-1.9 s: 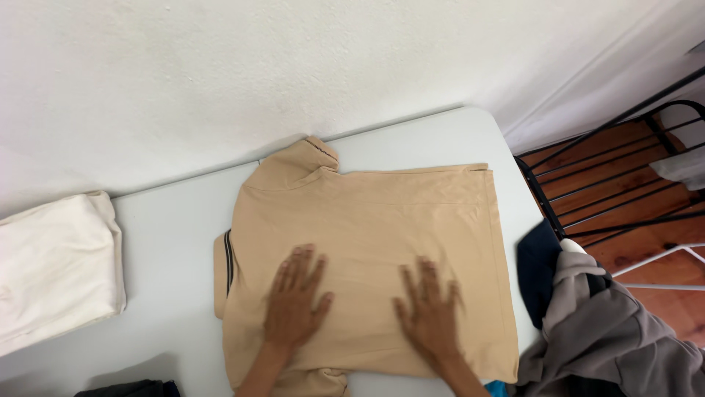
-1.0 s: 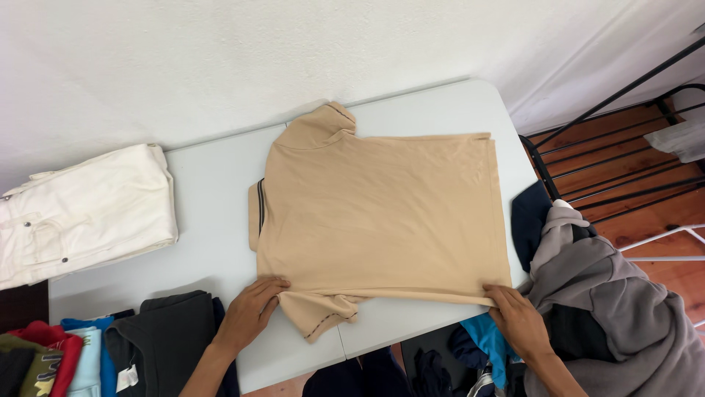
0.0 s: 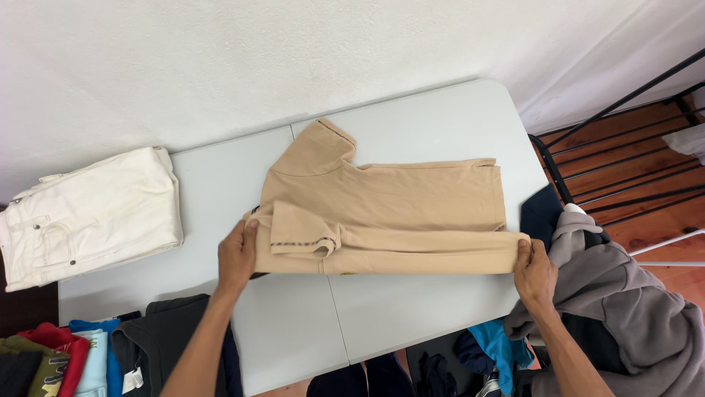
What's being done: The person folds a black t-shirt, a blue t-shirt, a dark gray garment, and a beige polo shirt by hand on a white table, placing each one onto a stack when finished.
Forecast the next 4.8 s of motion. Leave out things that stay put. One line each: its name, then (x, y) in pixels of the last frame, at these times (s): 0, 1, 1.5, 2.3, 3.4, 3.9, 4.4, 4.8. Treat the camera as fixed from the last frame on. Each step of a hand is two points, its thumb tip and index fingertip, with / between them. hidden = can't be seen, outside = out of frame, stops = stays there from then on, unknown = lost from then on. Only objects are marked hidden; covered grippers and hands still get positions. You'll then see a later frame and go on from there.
beige polo shirt: (377, 221) (377, 234) (375, 233) (380, 219) (378, 158) (361, 160) (389, 121) (351, 86)
left hand: (254, 223)/(260, 242) (270, 280)/(262, 283) (287, 269)/(279, 274) (232, 237)/(221, 228) (125, 88)/(144, 73) outside outside outside
right hand: (520, 245)/(521, 249) (501, 269)/(518, 265) (488, 262)/(499, 260) (564, 236)/(550, 223) (633, 59)/(605, 73) outside outside outside

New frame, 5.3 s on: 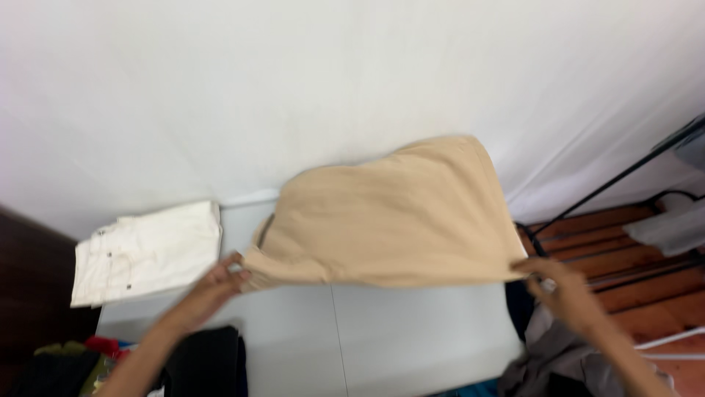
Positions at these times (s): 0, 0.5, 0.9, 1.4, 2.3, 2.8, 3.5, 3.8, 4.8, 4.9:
beige polo shirt: (380, 224) (383, 267) (389, 259) (385, 258) (380, 264) (376, 261) (383, 263) stops
left hand: (243, 275)/(251, 261) (283, 345)/(286, 335) (285, 272)/(287, 275) (294, 306)/(290, 312) (299, 323)/(292, 321) (293, 312)/(285, 322) (305, 275)/(288, 281) (312, 256)/(305, 258) (279, 327)/(270, 322) (279, 329)/(271, 324)
right hand: (528, 280)/(520, 265) (501, 350)/(494, 339) (504, 288)/(509, 281) (494, 288)/(502, 294) (336, 273)/(340, 259) (391, 282)/(389, 266) (480, 294)/(484, 284) (480, 276)/(484, 277) (482, 314)/(499, 304) (481, 315)/(497, 307)

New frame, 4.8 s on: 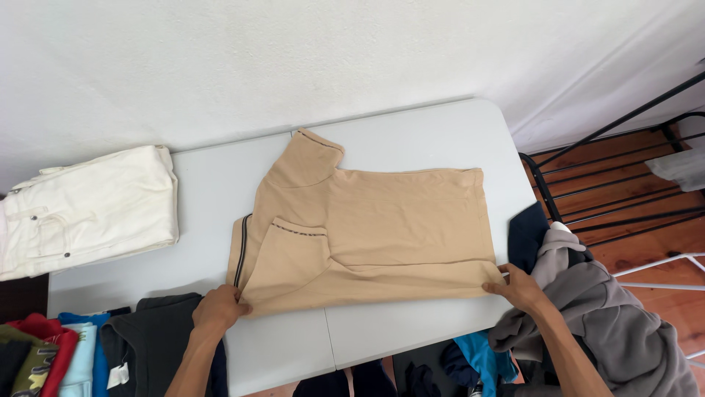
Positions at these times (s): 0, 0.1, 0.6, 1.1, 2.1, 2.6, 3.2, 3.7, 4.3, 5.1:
beige polo shirt: (369, 237) (369, 236) (371, 236) (370, 235) (374, 254) (370, 257) (371, 258) (371, 256) (370, 253) (372, 241)
left hand: (250, 309)/(239, 302) (250, 312)/(240, 305) (270, 235)/(263, 220) (275, 182)/(259, 177) (268, 264)/(264, 268) (274, 248)/(263, 255) (278, 245)/(274, 249) (279, 253)/(275, 255) (278, 252)/(275, 254) (269, 203)/(274, 198)
right hand: (481, 286)/(499, 273) (479, 286)/(497, 275) (489, 258)/(500, 238) (464, 198)/(499, 177) (499, 245)/(504, 241) (473, 253)/(488, 250) (481, 219)/(490, 226) (469, 236)/(492, 224) (462, 244)/(486, 196) (489, 199)/(488, 187)

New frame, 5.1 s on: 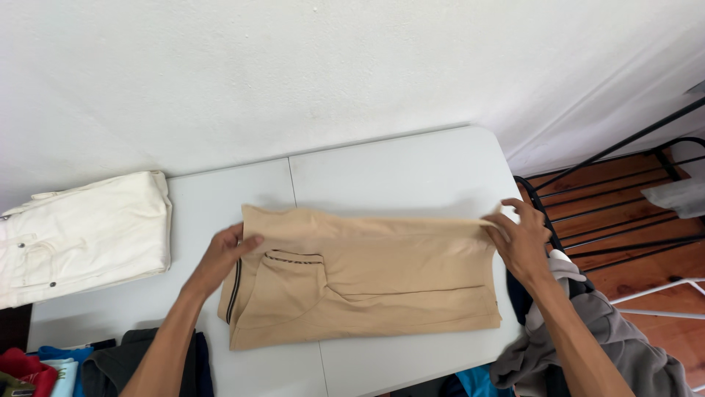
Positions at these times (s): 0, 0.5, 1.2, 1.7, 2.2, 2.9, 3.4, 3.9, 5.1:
beige polo shirt: (366, 276) (366, 286) (361, 287) (361, 290) (300, 286) (297, 295) (264, 295) (268, 294) outside
left hand: (260, 236)/(266, 230) (268, 281)/(266, 285) (269, 281)/(261, 263) (311, 303)/(308, 273) (261, 267)/(291, 270) (277, 300)/(274, 274) (257, 287)/(266, 284) (261, 300)/(252, 272) outside
right hand: (486, 232)/(485, 219) (477, 299)/(480, 281) (440, 298)/(435, 271) (474, 289)/(506, 292) (279, 332)/(290, 288) (341, 297)/(361, 290) (252, 345)/(249, 316) (270, 283)/(304, 273) (162, 377)/(177, 333)

